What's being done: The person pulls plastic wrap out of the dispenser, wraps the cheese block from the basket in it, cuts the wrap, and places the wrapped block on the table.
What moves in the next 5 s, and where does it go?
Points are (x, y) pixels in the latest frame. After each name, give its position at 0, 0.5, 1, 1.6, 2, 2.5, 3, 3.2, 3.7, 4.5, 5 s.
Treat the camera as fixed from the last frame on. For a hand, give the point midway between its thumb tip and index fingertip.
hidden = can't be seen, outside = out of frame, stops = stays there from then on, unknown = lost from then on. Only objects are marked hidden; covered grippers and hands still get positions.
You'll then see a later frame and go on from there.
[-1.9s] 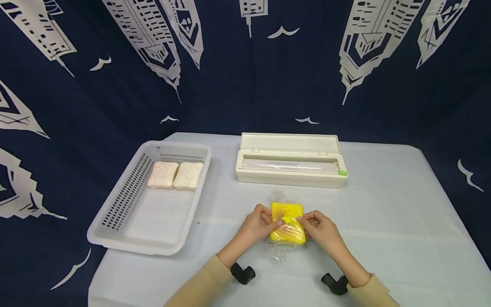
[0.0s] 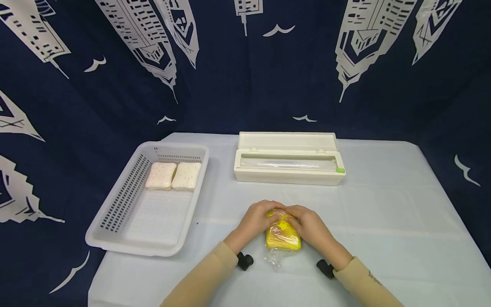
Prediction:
left hand: (288, 213) (282, 219) (280, 224) (279, 255) (285, 260) (292, 233) (291, 223) (288, 222) (278, 227) (283, 233) (281, 228)
right hand: (290, 216) (291, 218) (290, 222) (299, 239) (298, 247) (294, 247) (288, 241) (290, 240) (286, 241) (289, 234) (295, 226)

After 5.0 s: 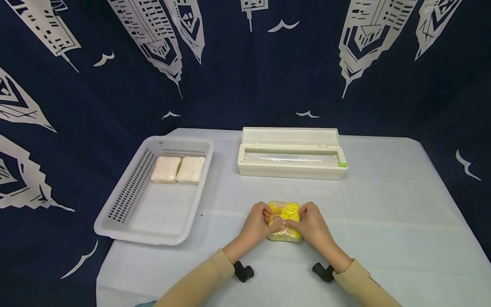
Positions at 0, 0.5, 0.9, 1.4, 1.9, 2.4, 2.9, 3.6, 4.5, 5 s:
yellow cheese block in plastic wrap: (285, 222) (286, 222) (285, 223) (286, 223) (288, 211) (285, 216) (284, 225) stops
left hand: (284, 221) (278, 214) (280, 199) (277, 203) (282, 194) (277, 222) (270, 233) (275, 236) (270, 224) (251, 211)
right hand: (297, 219) (302, 217) (307, 235) (310, 220) (309, 198) (302, 224) (304, 220) (304, 211) (303, 225) (297, 223)

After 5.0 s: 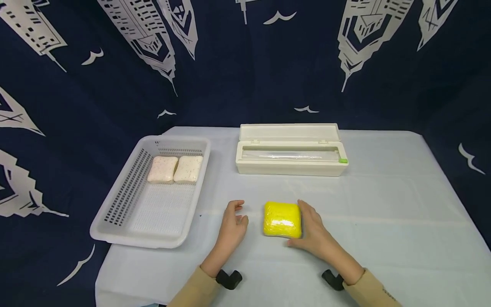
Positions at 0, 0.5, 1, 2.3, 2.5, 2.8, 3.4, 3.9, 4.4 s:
yellow cheese block in plastic wrap: (282, 220) (284, 217) (361, 182) (375, 184) stops
left hand: (251, 210) (247, 209) (244, 209) (245, 216) (246, 212) (247, 184) (251, 156) (254, 155) (251, 141)
right hand: (298, 221) (293, 219) (370, 189) (395, 184) (395, 184) (365, 171) (335, 155) (332, 156) (340, 147)

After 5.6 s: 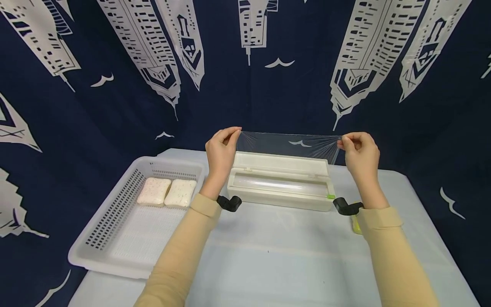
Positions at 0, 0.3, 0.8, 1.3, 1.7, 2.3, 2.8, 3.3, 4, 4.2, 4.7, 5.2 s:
clear plastic wrap sheet: (287, 153) (288, 149) (289, 148) (286, 188) (282, 225) (280, 242) stops
left hand: (245, 130) (243, 122) (238, 121) (228, 171) (226, 236) (233, 276) (233, 281) (230, 277) (221, 242) (217, 236) (159, 179) (174, 174)
right hand: (349, 137) (355, 128) (364, 127) (368, 195) (351, 251) (333, 291) (328, 292) (326, 290) (324, 288) stops

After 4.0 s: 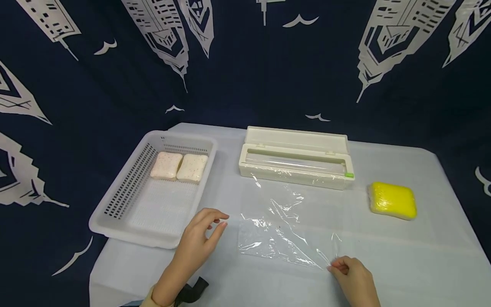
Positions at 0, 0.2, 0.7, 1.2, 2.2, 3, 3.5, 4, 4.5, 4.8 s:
white speckled cheese block: (192, 168) (192, 168) (192, 168) (192, 168) (194, 167) (185, 151) (245, 168) (291, 211) (291, 219) (289, 219)
left hand: (233, 222) (228, 215) (168, 157) (184, 151) (197, 172) (186, 154) (241, 172) (290, 208) (291, 217) (290, 216)

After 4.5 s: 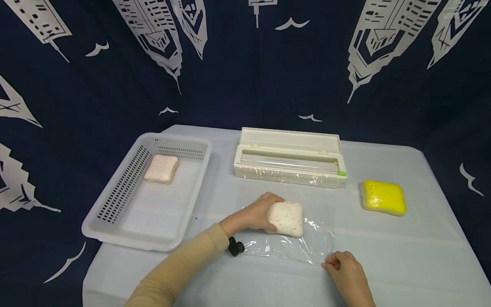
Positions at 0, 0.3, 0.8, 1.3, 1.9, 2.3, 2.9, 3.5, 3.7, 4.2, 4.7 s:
clear plastic wrap sheet: (288, 220) (288, 219) (287, 218) (286, 218) (287, 216) (287, 212) (287, 207) stops
left hand: (286, 216) (285, 215) (274, 215) (244, 252) (242, 245) (243, 231) (246, 209) (247, 209) (247, 211) (241, 206) (271, 218)
right hand: (331, 266) (331, 266) (330, 265) (330, 265) (333, 262) (339, 249) (336, 225) (329, 220) (329, 222) (334, 220) (311, 228)

